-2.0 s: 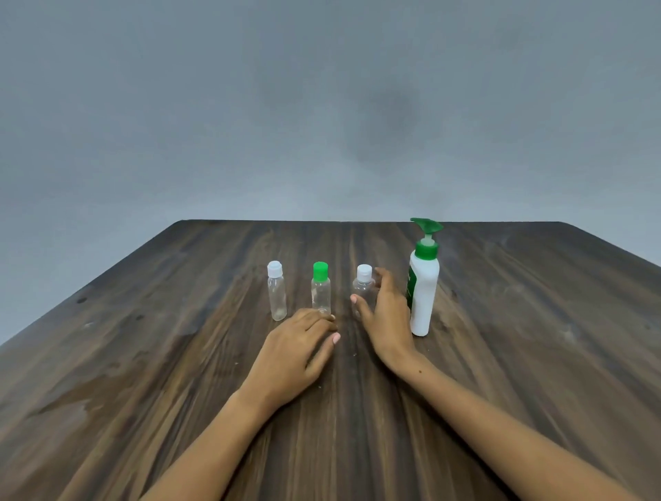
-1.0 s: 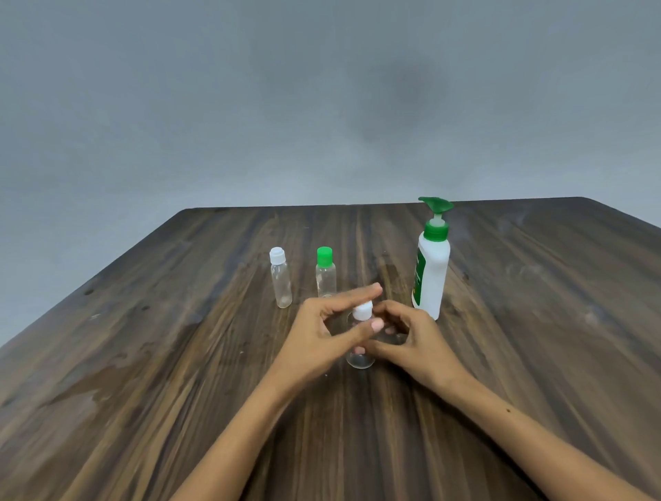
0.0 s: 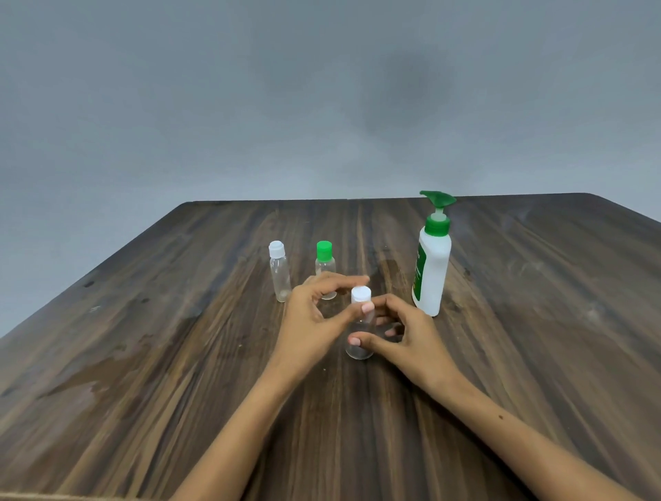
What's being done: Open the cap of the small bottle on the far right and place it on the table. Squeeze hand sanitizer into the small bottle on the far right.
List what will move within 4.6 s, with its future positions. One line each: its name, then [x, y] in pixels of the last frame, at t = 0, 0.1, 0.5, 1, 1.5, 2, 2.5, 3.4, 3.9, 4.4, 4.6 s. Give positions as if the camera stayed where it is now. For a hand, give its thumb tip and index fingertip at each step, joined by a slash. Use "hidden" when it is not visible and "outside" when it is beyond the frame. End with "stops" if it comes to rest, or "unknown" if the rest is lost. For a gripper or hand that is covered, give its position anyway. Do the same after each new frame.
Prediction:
small clear plastic bottle: [360, 331] [359, 331] [361, 331] [357, 330] [360, 326] [359, 326] [359, 326] [368, 319] [367, 318] [376, 297] [391, 284]
white screw cap: [360, 294] [358, 295] [363, 296] [356, 292] [353, 268] [286, 324] stops
white and green Dettol pump bottle: [433, 263] [433, 263] [433, 263] [433, 263] [433, 263] [433, 263] [433, 263] [435, 263] [434, 301] [436, 312] [436, 311]
left hand: [370, 303]/[367, 278] [371, 300]/[361, 285] [366, 302]/[372, 278] [382, 289]/[365, 282] [363, 274]/[356, 258] [307, 334]/[288, 318] [321, 324]/[306, 297] [375, 325]/[358, 307] [374, 323]/[359, 305] [383, 301]/[372, 271] [399, 287]/[386, 252]
right hand: [349, 336]/[360, 309] [348, 336]/[359, 310] [350, 335]/[360, 305] [346, 333]/[357, 304] [349, 334]/[360, 306] [350, 336]/[360, 308] [351, 338]/[357, 306] [404, 243]/[450, 189] [419, 286]/[446, 219] [424, 293]/[441, 218] [434, 276]/[440, 220]

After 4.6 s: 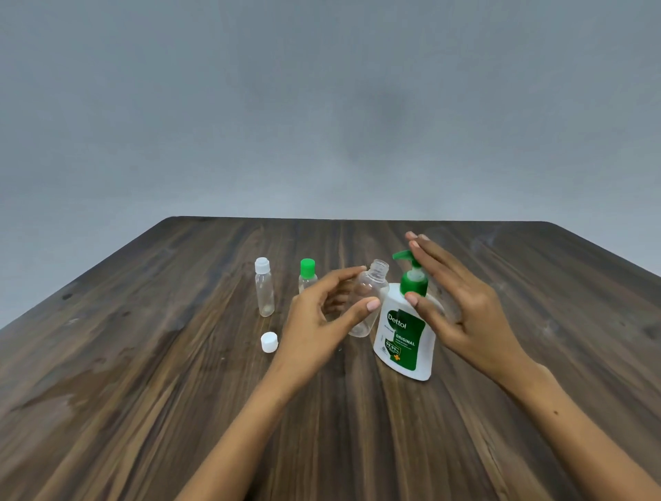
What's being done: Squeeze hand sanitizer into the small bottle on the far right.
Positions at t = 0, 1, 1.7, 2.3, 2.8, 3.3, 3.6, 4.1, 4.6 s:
right hand: [406, 293]/[411, 243] [428, 264]/[401, 239] [428, 259]/[395, 252] [426, 258]/[394, 249] [424, 261]/[389, 259] [427, 254]/[392, 258] [425, 256]/[391, 261] [430, 259]/[391, 261] [434, 252]/[393, 253]

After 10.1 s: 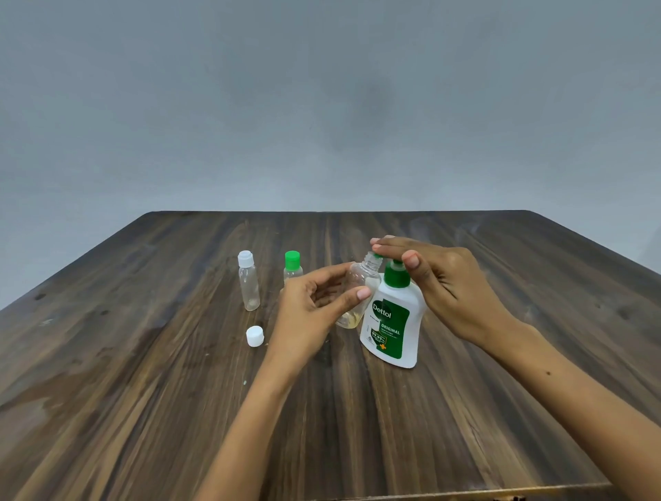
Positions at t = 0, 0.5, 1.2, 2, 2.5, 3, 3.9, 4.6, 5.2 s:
right hand: [409, 248]/[374, 252] [410, 249]/[379, 245] [414, 241]/[376, 248] [415, 239]/[376, 248] [419, 239]/[378, 242] [412, 253]/[377, 238] [409, 251]/[373, 248] [413, 243]/[378, 240] [413, 249]/[377, 247]

